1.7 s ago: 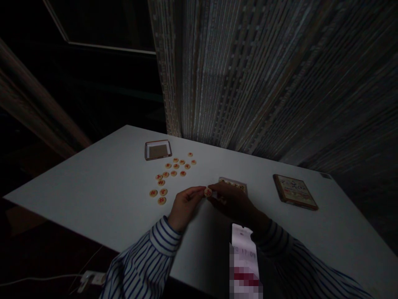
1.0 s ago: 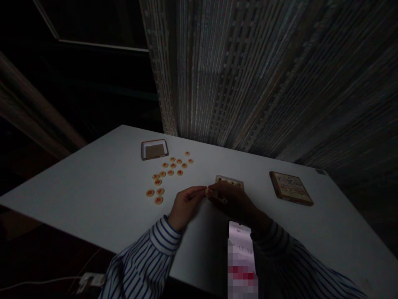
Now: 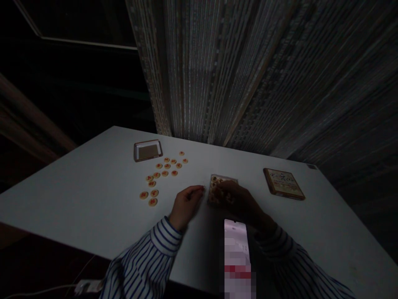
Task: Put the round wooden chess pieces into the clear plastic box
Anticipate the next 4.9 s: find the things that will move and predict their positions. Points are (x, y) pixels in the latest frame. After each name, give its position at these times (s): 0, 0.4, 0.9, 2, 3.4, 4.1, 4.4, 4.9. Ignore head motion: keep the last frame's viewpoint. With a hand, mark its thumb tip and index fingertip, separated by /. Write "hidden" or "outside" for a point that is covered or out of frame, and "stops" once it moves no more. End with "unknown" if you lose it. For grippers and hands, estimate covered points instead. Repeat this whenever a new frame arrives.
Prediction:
round wooden chess piece: (213, 190) (220, 192) (226, 193) hidden hidden hidden hidden hidden
left hand: (203, 191)/(205, 188) (204, 194)/(206, 189) (209, 189)/(212, 184) (209, 195)/(212, 190) stops
right hand: (218, 195)/(216, 189) (223, 198)/(220, 190) (231, 198)/(229, 190) (242, 201)/(241, 194) (239, 202)/(237, 197) (237, 204)/(235, 198) stops

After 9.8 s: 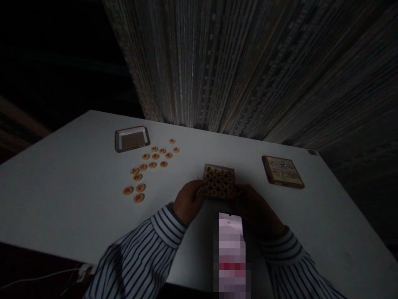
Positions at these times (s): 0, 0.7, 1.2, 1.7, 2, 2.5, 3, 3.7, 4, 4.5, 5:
left hand: (203, 190)/(206, 184) (201, 189)/(204, 183) (201, 189)/(204, 183) (201, 189)/(204, 183) (201, 189)/(204, 183) (200, 188)/(203, 183) (199, 187)/(201, 187) (194, 189)/(198, 189) (189, 191)/(194, 190) (159, 191)/(162, 186) (121, 189)/(129, 183)
right hand: (232, 201)/(232, 186) (231, 199)/(230, 186) (229, 200)/(227, 187) (229, 199)/(225, 189) (229, 199)/(225, 189) (230, 199)/(228, 185) (236, 190)/(234, 186) (239, 189)/(236, 189) (235, 190)/(232, 187) (214, 189)/(211, 187) (180, 189)/(175, 185)

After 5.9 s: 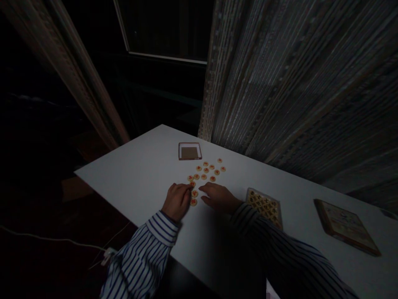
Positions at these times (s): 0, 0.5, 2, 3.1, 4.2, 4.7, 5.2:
round wooden chess piece with red character: (195, 194) (194, 193) (198, 189) (212, 191) (225, 197) (229, 201) (236, 204)
left hand: (188, 191)/(193, 187) (188, 192)/(193, 188) (189, 190)/(194, 185) (208, 194)/(208, 187) (223, 200)/(224, 192) (227, 203)/(227, 194) (234, 205)/(233, 196)
right hand: (203, 198)/(199, 190) (197, 198)/(196, 191) (198, 191)/(198, 188) (214, 196)/(212, 190) (228, 204)/(225, 197) (234, 207)/(230, 202) (240, 210)/(236, 204)

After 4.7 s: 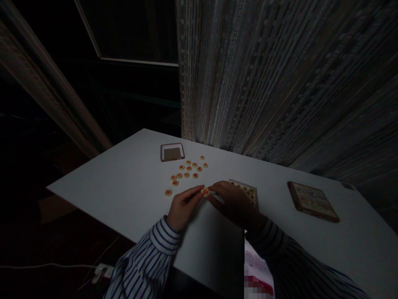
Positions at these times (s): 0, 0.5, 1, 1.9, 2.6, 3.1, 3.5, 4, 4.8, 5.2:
round wooden chess piece with red character: (205, 193) (212, 194) (218, 195) (226, 195) (235, 189) (238, 187) (237, 190) (238, 190) (239, 191) (249, 192)
left hand: (204, 195)/(205, 187) (209, 196)/(210, 188) (216, 196)/(216, 193) (222, 195)/(225, 190) (234, 188)/(232, 185) (236, 187)/(236, 182) (237, 189)/(235, 185) (237, 190)/(235, 188) (237, 190)/(234, 188) (234, 188)/(230, 188)
right hand: (208, 198)/(207, 194) (215, 200)/(212, 195) (220, 202)/(218, 197) (230, 201)/(227, 196) (238, 195)/(237, 190) (244, 192)/(242, 189) (242, 195)/(239, 187) (243, 195)/(239, 188) (244, 196)/(240, 191) (254, 196)/(250, 193)

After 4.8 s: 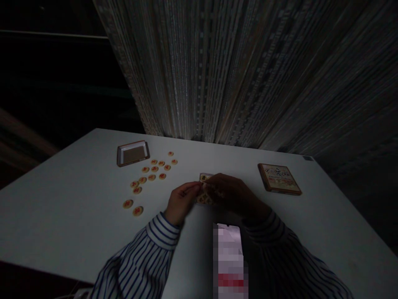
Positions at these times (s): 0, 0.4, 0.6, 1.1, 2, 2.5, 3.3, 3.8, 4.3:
round wooden chess piece with red character: (204, 187) (215, 186) (215, 188) (216, 192) hidden hidden hidden hidden hidden
right hand: (209, 192)/(205, 187) (219, 189)/(216, 186) (220, 192)/(217, 190) (221, 198)/(216, 195) (217, 200)/(219, 203) (218, 200)/(219, 204) (218, 200)/(219, 205) (218, 201)/(220, 205) (217, 200)/(218, 202)

